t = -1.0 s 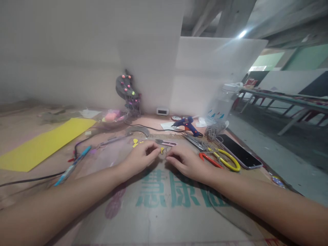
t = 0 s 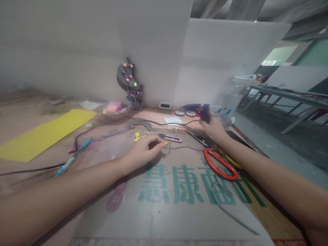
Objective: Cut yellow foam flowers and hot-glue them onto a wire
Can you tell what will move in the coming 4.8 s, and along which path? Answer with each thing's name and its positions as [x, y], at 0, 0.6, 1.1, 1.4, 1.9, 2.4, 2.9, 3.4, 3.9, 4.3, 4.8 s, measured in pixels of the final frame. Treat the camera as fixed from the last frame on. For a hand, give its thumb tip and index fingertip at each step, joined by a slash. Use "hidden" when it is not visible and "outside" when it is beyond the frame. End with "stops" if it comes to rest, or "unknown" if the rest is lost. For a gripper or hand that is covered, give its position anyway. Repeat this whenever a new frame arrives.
blue hot glue gun: [201, 110] [193, 125] [187, 132] [187, 132] [189, 135] [186, 137] stops
yellow foam flower: [166, 145] [162, 138] [158, 134] stops
thin grey wire: [183, 147] [168, 141] [167, 136] [167, 135] [167, 137] [167, 140] stops
left hand: [165, 144]/[162, 150] [162, 139]/[160, 145] [160, 134]/[157, 138] [160, 134]/[156, 138] [159, 136]/[157, 141] [158, 135]/[157, 140] stops
right hand: [200, 119]/[200, 112] [183, 130]/[182, 133] [179, 137]/[179, 139] [180, 138]/[180, 138] [181, 141]/[182, 142] [180, 143]/[182, 143] [180, 143]/[181, 143] [179, 143]/[181, 142] stops

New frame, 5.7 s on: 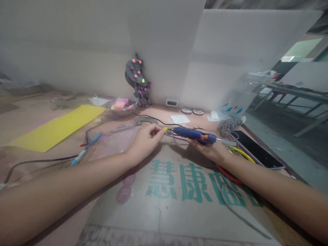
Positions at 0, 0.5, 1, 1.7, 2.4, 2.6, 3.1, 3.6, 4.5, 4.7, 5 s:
blue hot glue gun: [195, 135] [195, 135] [194, 134] [205, 120] [205, 117] stops
yellow foam flower: [166, 130] [166, 130] [166, 130] [166, 131] [171, 138] [171, 138] [172, 139] [173, 140] [175, 143] [176, 146] [175, 150]
thin grey wire: [174, 137] [175, 138] [174, 138] [177, 141] [189, 144] [190, 145] [181, 146] [177, 144] [178, 146] [178, 148] hidden
left hand: [164, 131]/[163, 136] [165, 132]/[163, 136] [164, 132]/[164, 137] [165, 132]/[163, 136] [170, 139]/[167, 144] [170, 139]/[168, 143] [171, 140]/[169, 144] [171, 141]/[170, 144] [173, 144]/[169, 148] [174, 148]/[171, 150] [175, 152]/[182, 136]
right hand: [187, 139]/[188, 139] [187, 139]/[188, 139] [187, 139]/[189, 139] [197, 124]/[196, 129] [204, 121]/[205, 116] [214, 112]/[222, 104] [186, 136]/[184, 125] [179, 145]/[179, 149] [178, 146]/[176, 147] [179, 145]/[178, 148] [178, 148]/[179, 152]

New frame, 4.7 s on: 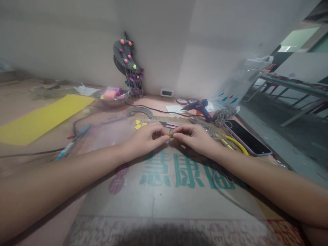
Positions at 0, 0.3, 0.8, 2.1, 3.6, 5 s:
left hand: [168, 138]/[165, 140] [170, 142]/[176, 125] [166, 136]/[165, 140] stops
right hand: [173, 135]/[173, 138] [172, 138]/[173, 141] [172, 138]/[173, 142] [171, 139]/[171, 140] [171, 136]/[173, 141] [178, 128]/[177, 127]

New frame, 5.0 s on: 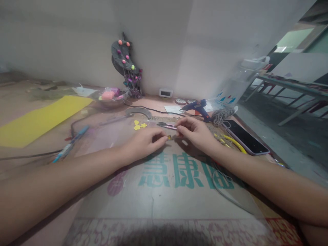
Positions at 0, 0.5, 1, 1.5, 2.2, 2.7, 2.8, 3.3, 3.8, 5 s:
right hand: [177, 128]/[176, 127] [181, 131]/[178, 131] [174, 130]/[177, 131] [176, 132]/[177, 132] [184, 135]/[182, 138] [173, 132]/[176, 136] [173, 132]/[177, 139] [172, 135]/[172, 138] [171, 137]/[172, 140] [171, 138]/[171, 141]

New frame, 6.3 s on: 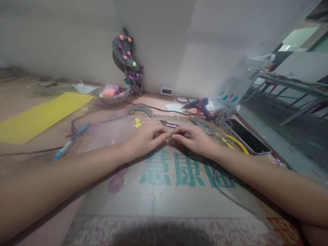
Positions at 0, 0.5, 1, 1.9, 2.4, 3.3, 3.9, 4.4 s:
left hand: [170, 135]/[166, 139] [165, 125]/[165, 134] [167, 128]/[165, 132] [169, 133]/[168, 137] [169, 134]/[167, 138] [169, 135]/[167, 139] [169, 138]/[167, 142] [169, 138]/[166, 142]

